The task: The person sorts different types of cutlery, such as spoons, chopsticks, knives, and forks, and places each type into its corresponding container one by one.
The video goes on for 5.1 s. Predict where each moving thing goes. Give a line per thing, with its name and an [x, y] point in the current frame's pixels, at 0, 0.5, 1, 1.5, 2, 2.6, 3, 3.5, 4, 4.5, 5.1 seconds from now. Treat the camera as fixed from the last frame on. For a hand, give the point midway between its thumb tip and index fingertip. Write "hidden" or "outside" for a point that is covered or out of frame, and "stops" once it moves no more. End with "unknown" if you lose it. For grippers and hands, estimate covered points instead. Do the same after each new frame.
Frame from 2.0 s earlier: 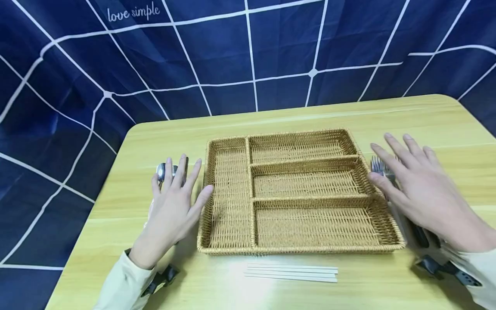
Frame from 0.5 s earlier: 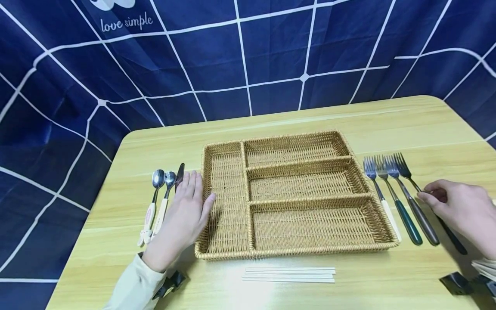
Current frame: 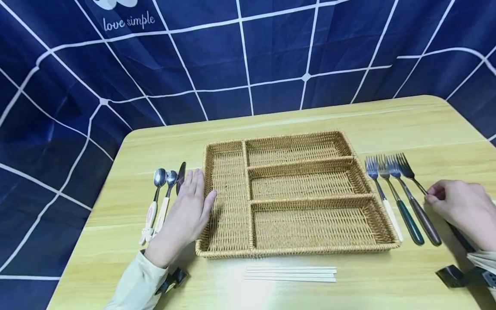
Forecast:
black metal fork: [430, 200] [432, 197] [430, 188] [410, 181] [378, 189] [331, 211] [323, 212] [313, 217] [309, 221] stops
right hand: [440, 197] [445, 196] [445, 189] [426, 181] [387, 186] [344, 212] [337, 217] [329, 220] [325, 222] [322, 223] [396, 181]

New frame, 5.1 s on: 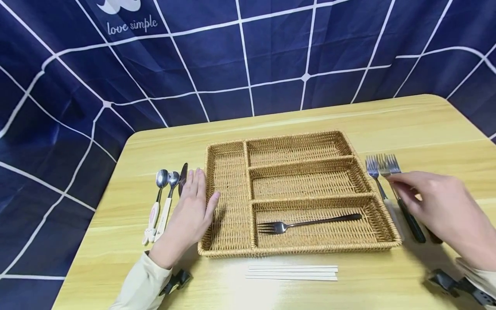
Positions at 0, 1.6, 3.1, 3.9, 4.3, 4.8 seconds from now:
brown-handled fork: [394, 164] [430, 178] [317, 211] [305, 212] stops
right hand: [396, 180] [457, 202] [343, 206] [335, 209] [343, 204] [399, 186]

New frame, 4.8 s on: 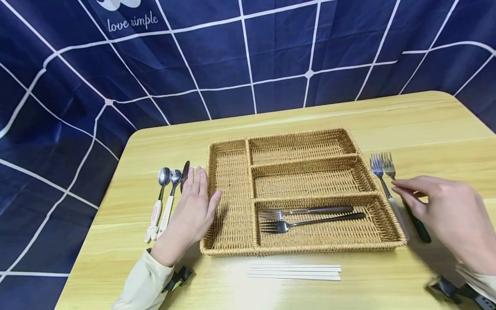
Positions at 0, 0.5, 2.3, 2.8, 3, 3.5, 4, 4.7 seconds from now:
green-handled gold fork: [405, 200] [405, 200] [414, 186] [403, 176] [388, 182] [359, 205] [330, 227] [325, 233]
right hand: [404, 186] [427, 196] [439, 190] [427, 183] [414, 189] [390, 207] [362, 225] [344, 237]

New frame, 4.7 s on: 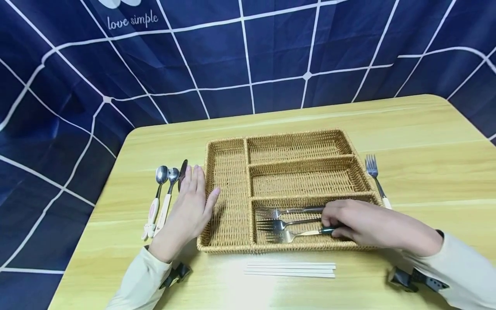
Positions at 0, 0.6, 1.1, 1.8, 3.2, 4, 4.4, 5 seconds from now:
white-handled fork: [384, 197] [384, 197] [384, 197] [384, 197] [399, 184] [382, 174] [346, 192] [316, 215]
right hand: [338, 235] [332, 239] [325, 239] [391, 182] [415, 196] [400, 183] [369, 200] [331, 224]

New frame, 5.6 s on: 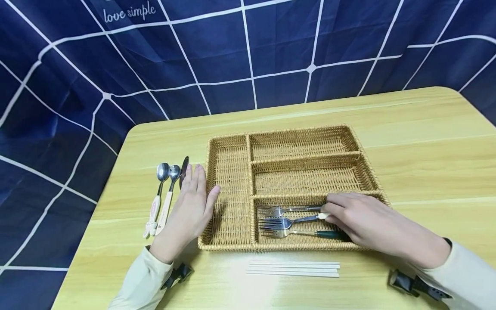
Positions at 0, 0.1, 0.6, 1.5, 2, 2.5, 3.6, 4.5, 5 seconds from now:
white chopstick: [293, 275] [293, 275] [293, 275] [293, 275] [293, 275] [293, 276] [305, 208] [308, 177] [310, 181]
right hand: [332, 222] [333, 221] [328, 222] [333, 225] [327, 287] [330, 284] [360, 209] [349, 180] [351, 172]

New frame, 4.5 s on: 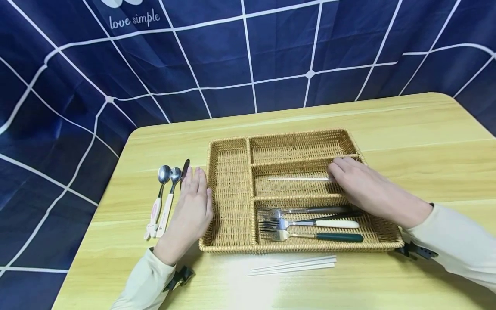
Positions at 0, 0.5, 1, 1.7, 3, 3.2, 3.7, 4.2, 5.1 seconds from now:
white chopstick: [292, 270] [292, 270] [292, 270] [292, 270] [293, 274] [300, 258] [289, 196] [294, 177] [298, 179]
right hand: [347, 182] [349, 174] [347, 179] [322, 291] [324, 284] [340, 244] [331, 194] [331, 177] [332, 177]

